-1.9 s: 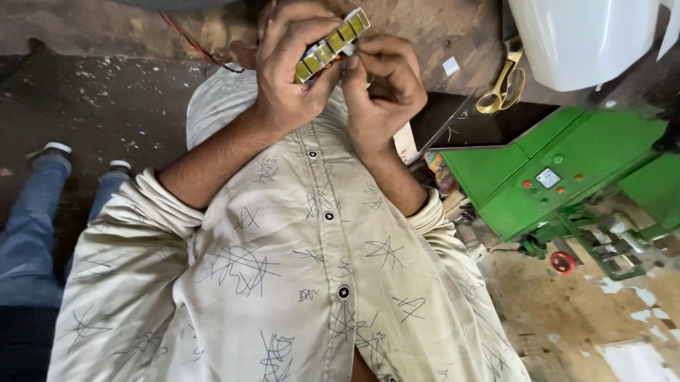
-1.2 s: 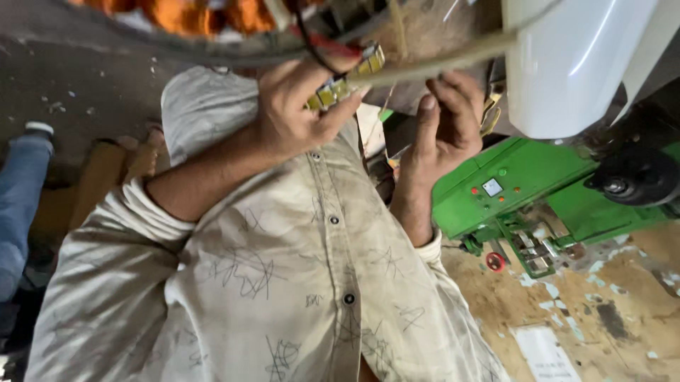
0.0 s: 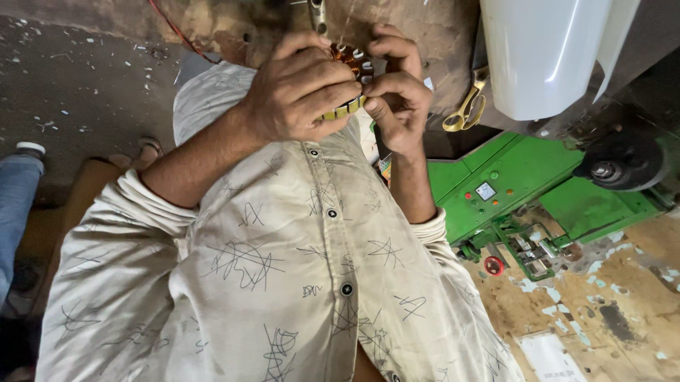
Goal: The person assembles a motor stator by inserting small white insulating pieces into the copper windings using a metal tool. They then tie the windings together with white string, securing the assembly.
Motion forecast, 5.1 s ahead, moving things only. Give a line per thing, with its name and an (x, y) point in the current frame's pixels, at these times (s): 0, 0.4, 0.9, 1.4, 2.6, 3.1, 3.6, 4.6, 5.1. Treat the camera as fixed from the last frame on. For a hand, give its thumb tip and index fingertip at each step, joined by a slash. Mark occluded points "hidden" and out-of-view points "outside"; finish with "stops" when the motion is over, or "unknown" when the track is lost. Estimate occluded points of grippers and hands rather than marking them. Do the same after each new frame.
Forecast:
small stator with yellow rim and metal shaft: (340, 81) (341, 77) (349, 74) (337, 66) (357, 75) (359, 76) (368, 73) (362, 60) (354, 61)
scissors with brass handles: (471, 95) (471, 95) (471, 95) hidden (391, 151) (393, 146) (414, 142) (437, 117) (446, 84)
left hand: (345, 104)/(350, 88) (347, 101)/(352, 85) (351, 93)/(362, 80) (328, 78)/(351, 67) (357, 82)/(373, 89) (365, 83)/(389, 95) (374, 80)/(402, 89) (366, 77)/(379, 58) (357, 75)/(369, 58)
right hand: (364, 104)/(365, 93) (364, 99)/(368, 89) (423, 76)/(439, 63) unknown

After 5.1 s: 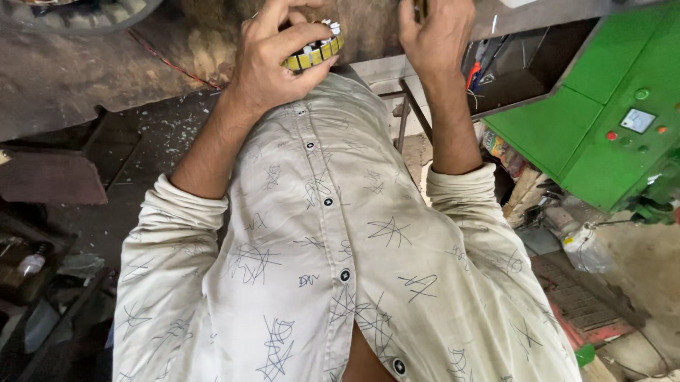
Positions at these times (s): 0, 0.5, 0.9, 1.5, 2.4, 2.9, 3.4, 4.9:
small stator with yellow rim and metal shaft: (311, 47) (309, 41) (290, 18) (403, 214) (423, 251) (435, 249) (476, 265) (438, 260)
scissors with brass handles: (421, 11) (434, 38) (434, 38) (434, 38) (434, 38) (434, 38) (434, 38) hidden
left hand: (326, 58)/(322, 34) (327, 51)/(318, 28) (305, 38)/outside (394, 233)/(427, 230) (421, 263)/(452, 270) (438, 247)/(466, 215) (456, 276)/(488, 249) (416, 246)/(447, 253)

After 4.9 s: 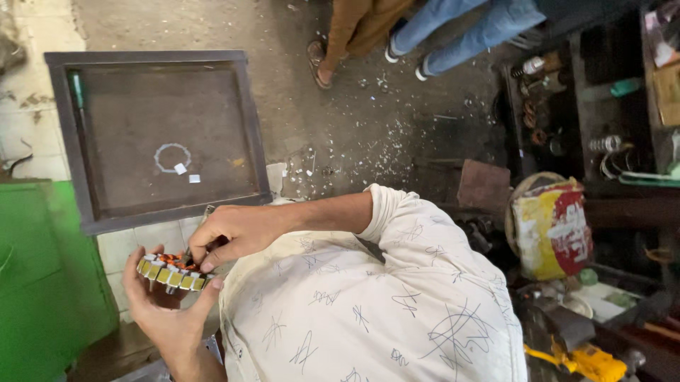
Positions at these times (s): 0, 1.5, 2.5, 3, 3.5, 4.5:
small stator with yellow rim and metal shaft: (173, 271) (183, 275) (186, 271) (146, 275) (173, 282) (174, 203)
left hand: (217, 279)/(140, 251) (222, 289)/(158, 253) (201, 288)/(162, 247) (193, 267)/(111, 268) (186, 298)/(149, 258) (198, 264)/(117, 242)
right hand: (206, 274)/(202, 271) (214, 260)/(200, 261) (197, 256)/(190, 259) (185, 251)/(178, 249) (166, 270)/(165, 267) (186, 210)/(197, 207)

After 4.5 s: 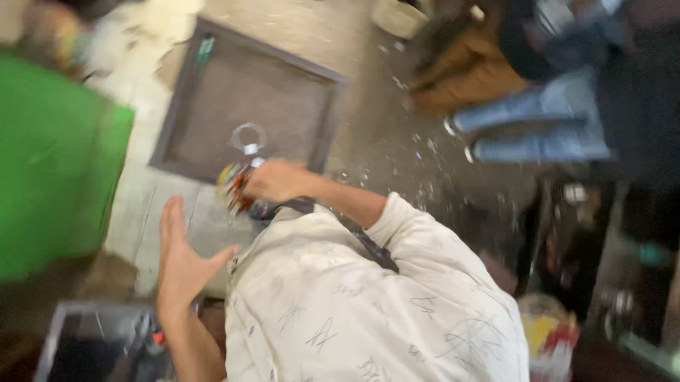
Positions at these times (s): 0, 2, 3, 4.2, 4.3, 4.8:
left hand: (233, 248)/(181, 199) outside outside outside outside outside

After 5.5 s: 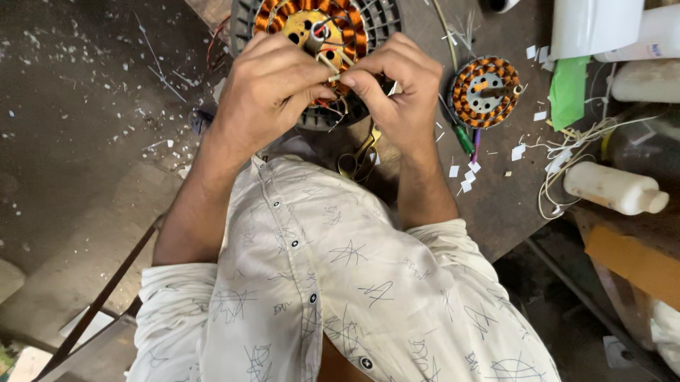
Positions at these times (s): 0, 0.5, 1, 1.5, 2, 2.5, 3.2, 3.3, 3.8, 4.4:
large copper-wound stator with lead wires: (313, 37) (308, 45) (301, 46) (287, 51) (291, 39) (302, 27) (313, 47) (316, 50) (326, 60) (338, 77)
left hand: (330, 90)/(325, 70) (312, 81)/(320, 79) (326, 80)/(326, 73) (324, 83)/(318, 76) (327, 72)/(320, 69) (337, 78)/(329, 74) (334, 99)/(340, 90) (342, 112)/(341, 100) (351, 120)/(355, 115) (354, 122)/(359, 121)
right hand: (343, 73)/(355, 71) (345, 82)/(358, 69) (352, 83)/(361, 67) (359, 55)/(371, 55) (347, 92)/(347, 86) (353, 86)/(359, 83) (356, 96)/(359, 90) (359, 99)/(361, 93) (386, 127)/(384, 120) (375, 131)/(379, 131)

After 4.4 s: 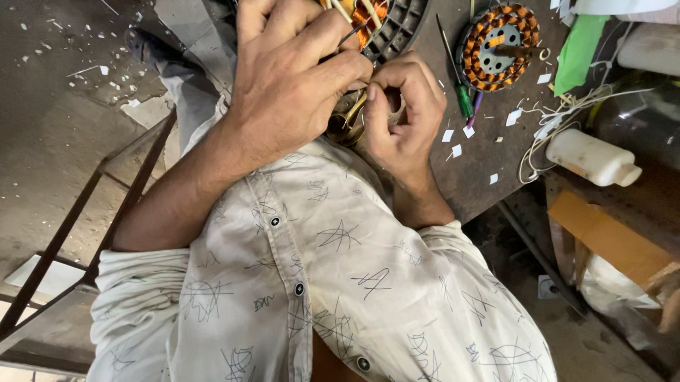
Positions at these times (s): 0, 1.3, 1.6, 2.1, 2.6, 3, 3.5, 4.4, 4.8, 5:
large copper-wound stator with lead wires: (345, 15) (343, 41) (336, 38) (341, 38) (348, 44) (342, 45) (330, 2) (324, 16) (334, 23) (337, 23)
left hand: (351, 76)/(357, 74) (336, 97)/(343, 95) (334, 97)/(345, 86) (340, 96)/(353, 72) (318, 105)/(332, 100) (325, 96)/(323, 91) (322, 49)/(346, 36) (346, 77)/(360, 56) (341, 62)/(352, 46) (336, 66)/(352, 50)
right hand: (372, 85)/(378, 86) (377, 97)/(384, 92) (363, 107)/(377, 97) (371, 100)/(379, 93) (387, 105)/(392, 105) (413, 118)/(428, 97) (375, 54)/(386, 49) (367, 65)/(384, 75) (366, 72)/(381, 76) (367, 71)/(383, 79)

